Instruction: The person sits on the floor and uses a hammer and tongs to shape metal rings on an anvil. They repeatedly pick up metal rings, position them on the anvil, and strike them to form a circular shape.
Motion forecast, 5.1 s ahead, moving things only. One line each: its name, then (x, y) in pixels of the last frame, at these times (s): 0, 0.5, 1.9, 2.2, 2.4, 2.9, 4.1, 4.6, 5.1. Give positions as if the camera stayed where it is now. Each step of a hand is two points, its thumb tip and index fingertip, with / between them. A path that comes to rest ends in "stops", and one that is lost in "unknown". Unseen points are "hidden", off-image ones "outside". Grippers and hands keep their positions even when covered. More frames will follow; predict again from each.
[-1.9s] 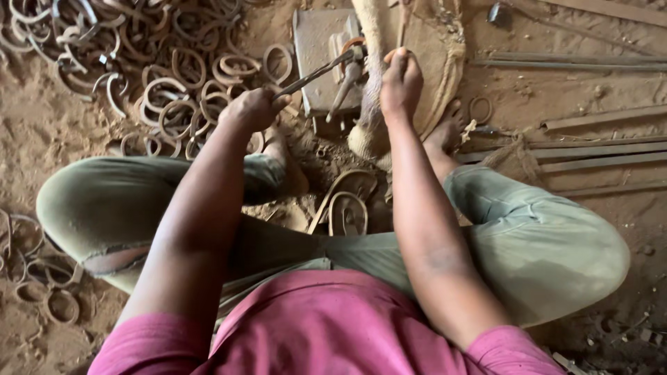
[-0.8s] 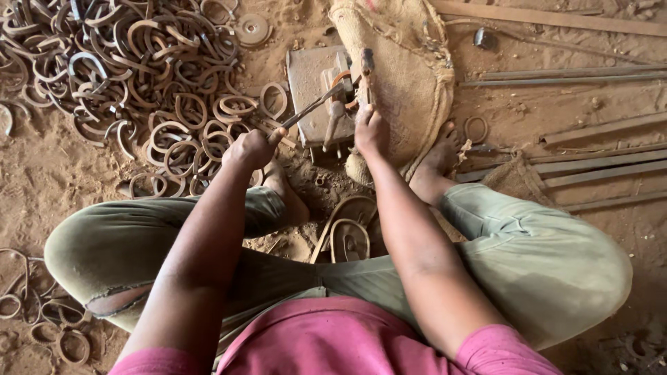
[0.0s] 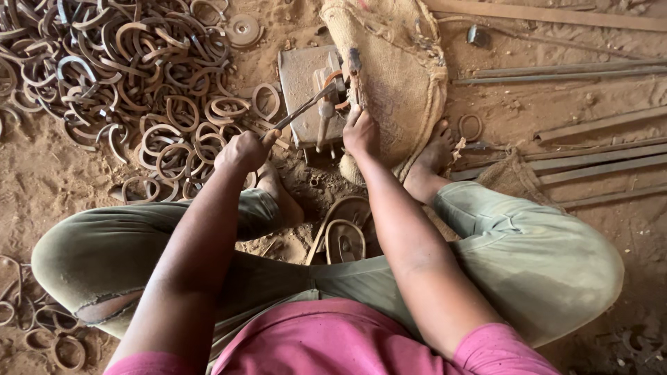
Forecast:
wooden-handled hammer: (354, 83) (357, 82) (363, 77) (364, 74) (364, 74) (376, 71) (364, 76) stops
orange rusty metal ring: (336, 87) (338, 84) (341, 82) (341, 82) (342, 80) (347, 72) (343, 80) stops
left hand: (278, 131)/(258, 156) (278, 126)/(258, 145) (284, 122)/(260, 144) (284, 122)/(260, 146) (284, 122)/(262, 145) (286, 118)/(269, 130) (288, 133)/(268, 152) stops
right hand: (359, 102)/(353, 117) (360, 98)/(357, 113) (366, 92)/(362, 111) (367, 92)/(362, 113) (367, 91)/(364, 110) (371, 82)/(366, 99) (366, 95)/(361, 115) (360, 93)/(360, 110) (363, 88)/(363, 86)

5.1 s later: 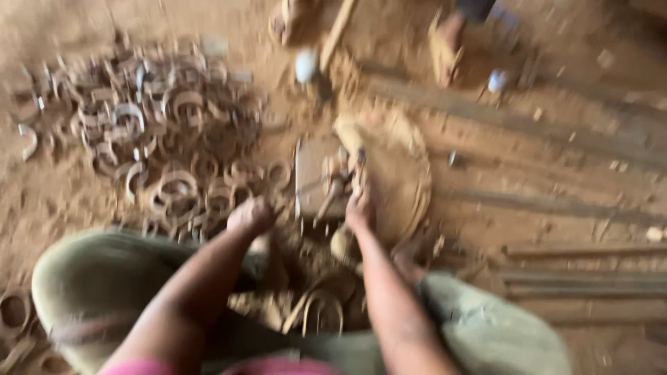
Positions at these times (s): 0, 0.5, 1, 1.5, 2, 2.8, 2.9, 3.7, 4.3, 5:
long metal tongs: (297, 192) (305, 190) (303, 190) (313, 189) (291, 197) (303, 185) (300, 187) (301, 192) (301, 191) (234, 157)
wooden-handled hammer: (360, 175) (360, 173) (360, 173) (376, 175) (368, 175) (366, 175) (366, 176) (359, 174) (357, 173) (367, 187)
orange rusty metal ring: (344, 174) (342, 173) (341, 173) (357, 171) (345, 170) (345, 168) (341, 172) (338, 172) (338, 173) (268, 165)
left hand: (285, 206)/(268, 215) (286, 205)/(265, 216) (286, 204)/(264, 219) (294, 198)/(275, 207) (269, 219)/(266, 216) (285, 200)/(274, 204) (284, 201)/(266, 213) (284, 206)/(264, 219) (284, 206)/(264, 220) (258, 166)/(246, 166)
right hand: (359, 182)/(359, 181) (357, 187)/(356, 200) (360, 189)/(350, 207) (372, 181)/(367, 190) (364, 188)/(360, 197) (361, 189)/(357, 199) (362, 190)/(359, 198) (355, 189)/(352, 201) (355, 186)/(352, 198) (365, 198)/(364, 204)

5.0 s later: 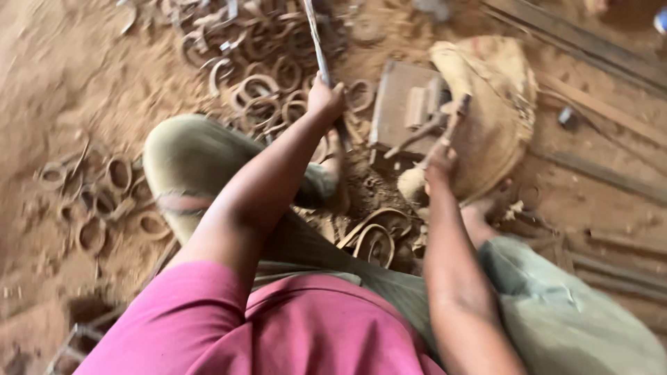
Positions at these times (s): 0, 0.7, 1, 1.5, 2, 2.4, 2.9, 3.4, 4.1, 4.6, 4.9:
long metal tongs: (322, 63) (359, 106) (359, 106) (359, 106) (359, 106) (359, 106) (370, 104) (365, 90) (428, 89) (421, 96) (412, 93)
wooden-handled hammer: (454, 125) (450, 150) (447, 148) (447, 145) (447, 146) (442, 151) stops
orange rusty metal ring: (352, 80) (285, 60) stops
brown oval metal ring: hidden hidden hidden hidden hidden (433, 45) (490, 60) (512, 71) (533, 79) (510, 96) (497, 104)
left hand: (345, 77)/(331, 75) (339, 95)/(330, 87) (302, 83)/(297, 73) (301, 90)/(293, 69) unknown
right hand: (448, 137)/(443, 144) (438, 169)/(454, 166) (433, 169)/(461, 164) (435, 170)/(458, 163) (431, 171)/(450, 164) (489, 79)/(494, 69) (510, 63)/(500, 64) (535, 74)/(522, 72) (511, 85)/(531, 70) (536, 82)/(512, 77) (530, 90)/(510, 81)

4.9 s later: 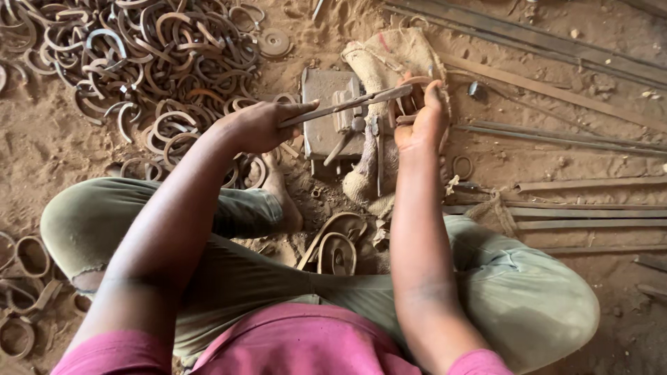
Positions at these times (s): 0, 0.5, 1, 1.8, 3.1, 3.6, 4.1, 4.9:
long metal tongs: (336, 108) (325, 119) (310, 122) (311, 127) (317, 123) stops
wooden-handled hammer: (380, 152) (380, 152) (382, 144) (423, 102) (398, 78) (379, 104) stops
brown oval metal ring: (416, 99) (395, 106) (351, 102) (353, 107) (356, 106) stops
left hand: (304, 131)/(318, 102) (296, 141)/(300, 122) (299, 142)/(286, 147) (299, 143)/(285, 147) (310, 140)/(289, 150) (307, 137)/(284, 148) stops
right hand: (440, 81)/(421, 76) (414, 94)/(399, 93) (375, 154)/(386, 160) (421, 115)/(405, 126) (390, 112)/(376, 126) (378, 126)/(364, 147) (377, 129)/(363, 151) (376, 123)/(366, 146)

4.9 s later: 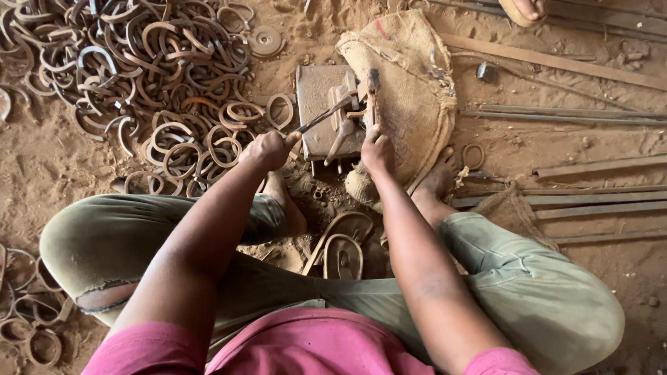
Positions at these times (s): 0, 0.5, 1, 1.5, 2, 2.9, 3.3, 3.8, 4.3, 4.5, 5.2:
long metal tongs: (316, 121) (317, 119) (316, 119) (328, 115) (310, 117) (318, 120) (318, 126) (310, 134) (317, 131) stops
left hand: (300, 134)/(279, 150) (300, 135)/(278, 147) (301, 135)/(278, 150) (312, 131)/(292, 150) (293, 146)/(287, 143) (298, 137)/(283, 149) (303, 141)/(287, 158) (289, 162)/(289, 154) (301, 148)/(289, 164) (303, 147)/(288, 167) (304, 145)/(288, 171)

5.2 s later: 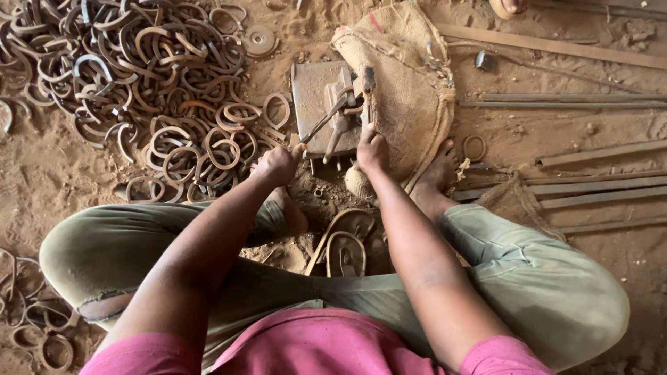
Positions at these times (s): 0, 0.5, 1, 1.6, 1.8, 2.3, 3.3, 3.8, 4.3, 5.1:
long metal tongs: (318, 127) (316, 115) (249, 86) (295, 132) (289, 134) (289, 134) (291, 133) (281, 102) (315, 92) (309, 106)
wooden-handled hammer: (369, 98) (390, 101) (389, 101) (387, 134) (373, 137) (367, 131) (362, 152) stops
brown oval metal ring: (352, 101) (348, 85) hidden hidden hidden hidden hidden hidden hidden hidden
brown oval metal ring: hidden hidden hidden (237, 109) (237, 109) (230, 111) (419, 36) (398, 44) (392, 62) (368, 81)
left hand: (302, 144)/(288, 170) (303, 137)/(293, 150) (276, 100)/(273, 105) (300, 155)/(288, 126) (255, 131)/(246, 104) (240, 117)/(233, 110) (273, 166)/(267, 158) (281, 129)/(270, 130) (288, 137)/(293, 106) (283, 135)/(282, 119)
right hand: (371, 118)/(360, 143) (376, 119)/(370, 132) (386, 115)/(380, 124) (385, 149)/(391, 157) (373, 155)/(384, 156) (371, 149)/(384, 155) (428, 48)/(419, 50) (414, 51)/(402, 51) (406, 71)/(400, 68) (378, 91)/(370, 89)

